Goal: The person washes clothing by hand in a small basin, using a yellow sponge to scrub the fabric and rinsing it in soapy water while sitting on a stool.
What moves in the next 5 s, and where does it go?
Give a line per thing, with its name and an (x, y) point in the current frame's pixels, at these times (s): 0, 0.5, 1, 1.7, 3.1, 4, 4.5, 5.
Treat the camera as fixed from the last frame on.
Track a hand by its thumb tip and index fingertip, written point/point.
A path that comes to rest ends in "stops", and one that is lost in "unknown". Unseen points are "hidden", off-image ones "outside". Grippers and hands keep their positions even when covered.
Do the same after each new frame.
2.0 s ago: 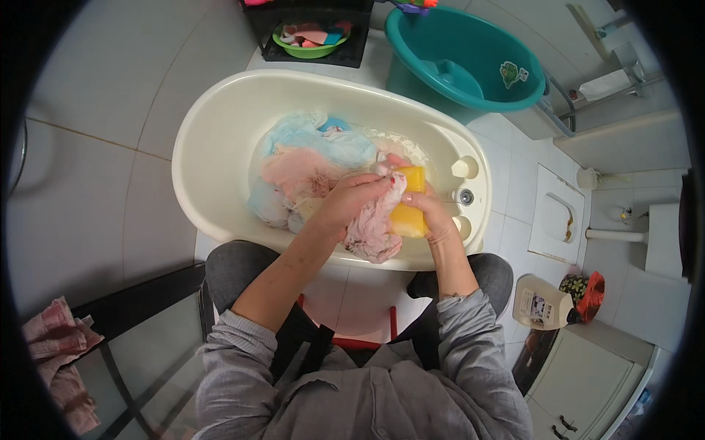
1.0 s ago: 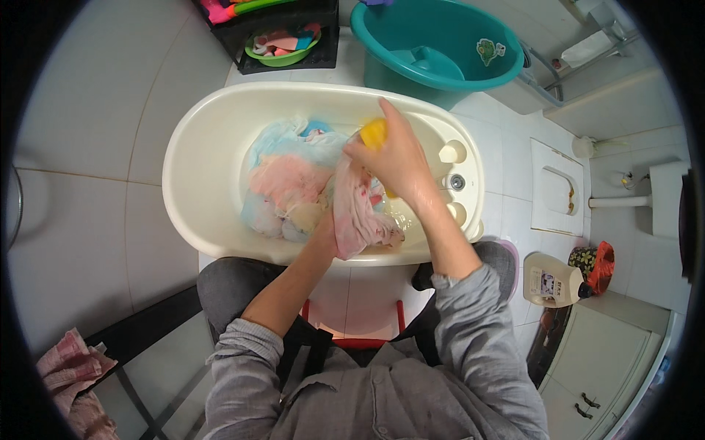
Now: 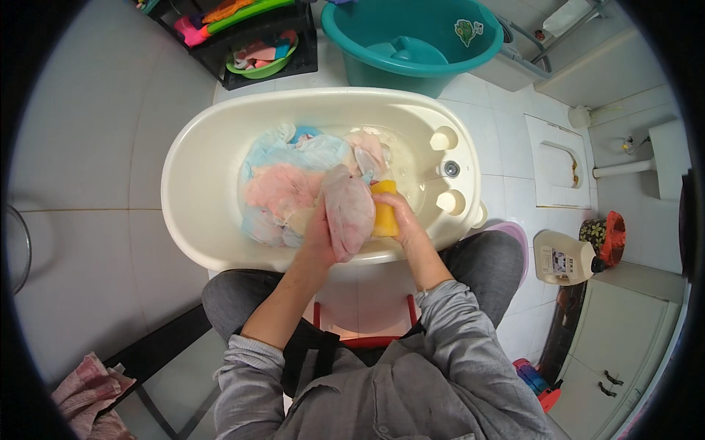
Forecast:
yellow soap bar: (384, 209) (385, 227) (373, 196) (339, 197) (281, 152) (348, 169) (497, 206) (480, 210)
pale pink garment: (348, 212) (312, 207) (314, 216) (311, 215) (277, 184) (339, 212) (347, 222) (352, 220)
left hand: (324, 191)/(350, 185) (264, 168)/(288, 161) (346, 218)/(345, 188) (331, 195)/(349, 187) (302, 175)/(330, 166) (340, 193)/(361, 185) (327, 218)/(335, 217) (345, 235)/(346, 218)
right hand: (376, 191)/(372, 181) (373, 225)/(357, 193) (361, 191)/(335, 139) (331, 204)/(352, 171) (247, 165)/(255, 103) (339, 190)/(352, 159) (497, 195)/(495, 200) (494, 195)/(502, 190)

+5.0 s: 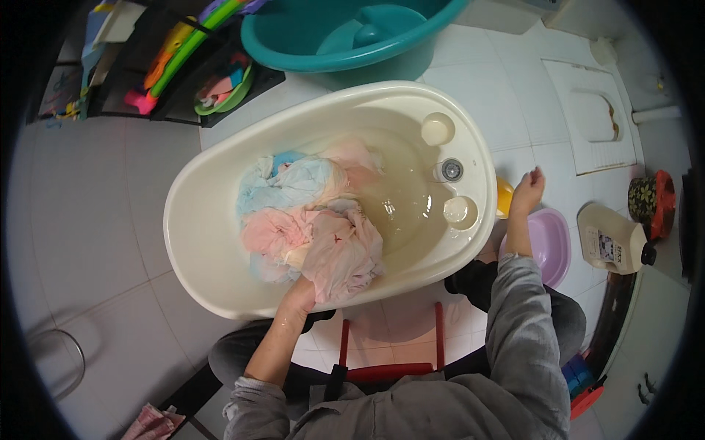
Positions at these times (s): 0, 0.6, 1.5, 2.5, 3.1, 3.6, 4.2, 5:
pale pink garment: (343, 253) (320, 258) (336, 252) (346, 260) (303, 261) (343, 247) (354, 258) (334, 274)
left hand: (337, 272)/(338, 251) (279, 255)/(292, 239) (300, 223)/(305, 224) (338, 231)/(331, 228) (237, 234)/(245, 225) (336, 219)/(323, 226) (350, 244)/(343, 228) (319, 227)/(321, 235)
right hand: (518, 173)/(527, 164) (338, 224)/(333, 228) (337, 250)/(341, 242) (351, 234)/(344, 232) (343, 268)/(347, 240) (348, 222)/(342, 218) (355, 205)/(348, 210) (329, 257)/(334, 235)

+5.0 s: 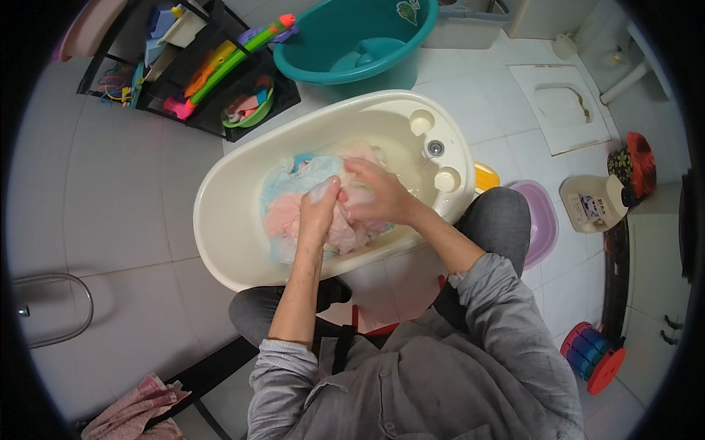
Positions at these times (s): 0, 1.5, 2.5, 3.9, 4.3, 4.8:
yellow soap bar: (486, 177) (486, 177) (486, 177) (491, 185) (499, 174) (510, 155)
pale pink garment: (350, 222) (347, 213) (365, 218) (377, 225) stops
left hand: (338, 183)/(339, 193) (317, 185)/(313, 180) (351, 191)/(343, 192) (344, 233)/(349, 228) (335, 230)/(349, 227) (336, 228)/(353, 222)
right hand: (347, 202)/(350, 190) (353, 203)/(349, 191) (360, 202)/(359, 201) (483, 191)/(486, 182) (479, 187)/(481, 180) (495, 153)/(516, 143)

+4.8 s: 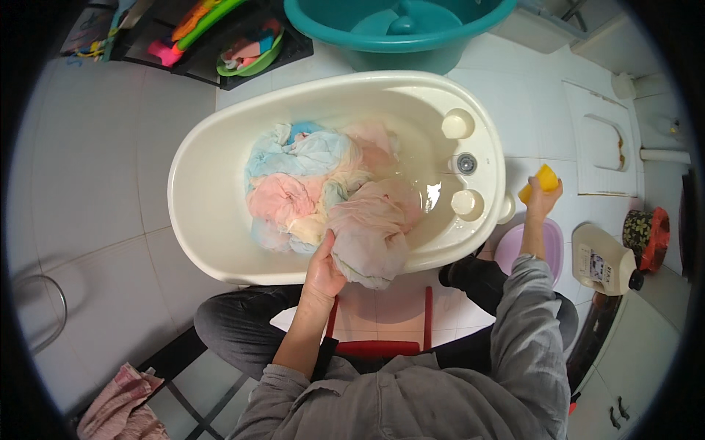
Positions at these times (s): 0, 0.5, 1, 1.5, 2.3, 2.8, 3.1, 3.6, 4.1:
yellow soap bar: (538, 184) (345, 229) (372, 243) (301, 301) (297, 256) (317, 239) (354, 237) (322, 290) (325, 257)
pale pink garment: (371, 231) (370, 251) (369, 248) (354, 224) (340, 205) (341, 216) (354, 218) (342, 232) (355, 217)
left hand: (327, 233)/(348, 225) (342, 232)/(359, 221) (353, 237)/(374, 224) (374, 270)/(362, 244) (312, 244)/(336, 229) (329, 242)/(359, 232) (362, 273)/(357, 250) (325, 230)/(353, 215) (345, 233)/(371, 219)
right hand: (525, 179)/(549, 176) (352, 228)/(371, 192) (381, 209)/(377, 196) (370, 227)/(353, 170) (327, 248)/(325, 213) (339, 228)/(350, 201) (379, 235)/(368, 224) (344, 281)/(363, 234) (360, 245)/(367, 209)

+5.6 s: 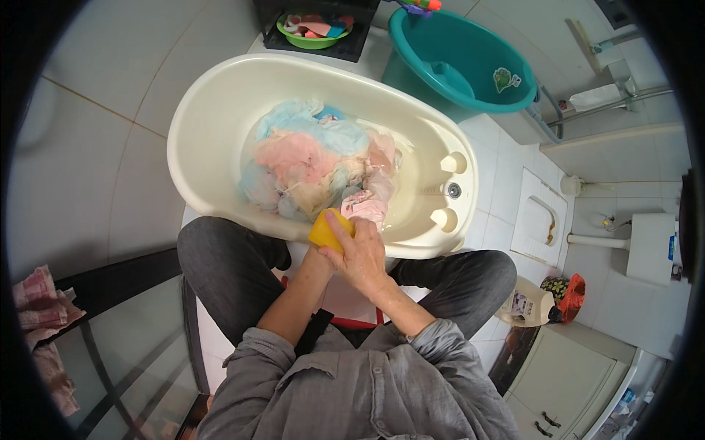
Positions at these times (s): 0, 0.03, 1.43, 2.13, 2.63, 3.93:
yellow soap bar: (331, 230) (329, 229) (451, 238) (473, 239) stops
pale pink garment: (367, 201) (365, 202) (360, 237) (360, 212) (368, 205) (377, 214)
left hand: (339, 207)/(353, 202) (337, 208)/(351, 202) (344, 237)/(346, 228) (334, 183)/(345, 170) (386, 198)/(379, 187) (383, 158)/(378, 158)
right hand: (327, 250)/(331, 214) (327, 247)/(332, 212) (442, 239)/(446, 233) (400, 209)/(396, 185) (390, 193)/(377, 194) (392, 189)/(381, 189)

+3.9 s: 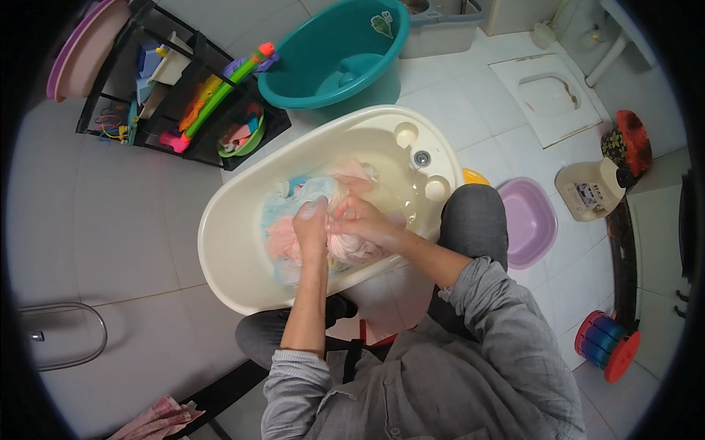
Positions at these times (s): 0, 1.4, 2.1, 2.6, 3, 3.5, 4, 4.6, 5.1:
pale pink garment: (352, 241) (361, 227) (372, 230) (349, 228) (357, 211) (379, 210) (379, 211) (348, 244) (328, 243)
left hand: (324, 198)/(324, 199) (333, 201)/(323, 197) (357, 210)/(353, 213) (318, 208)/(313, 193) (335, 233)/(322, 206) (375, 202)/(364, 198) (375, 213)/(370, 212) (330, 213)/(328, 215) (290, 239)/(292, 219)
right hand: (338, 218)/(340, 220) (356, 203)/(350, 202) (359, 201)/(349, 208) (339, 227)/(333, 216) (367, 176)/(358, 169) (367, 203)/(361, 204) (364, 182)/(352, 185) (339, 208)/(338, 216) (361, 241)/(360, 226)

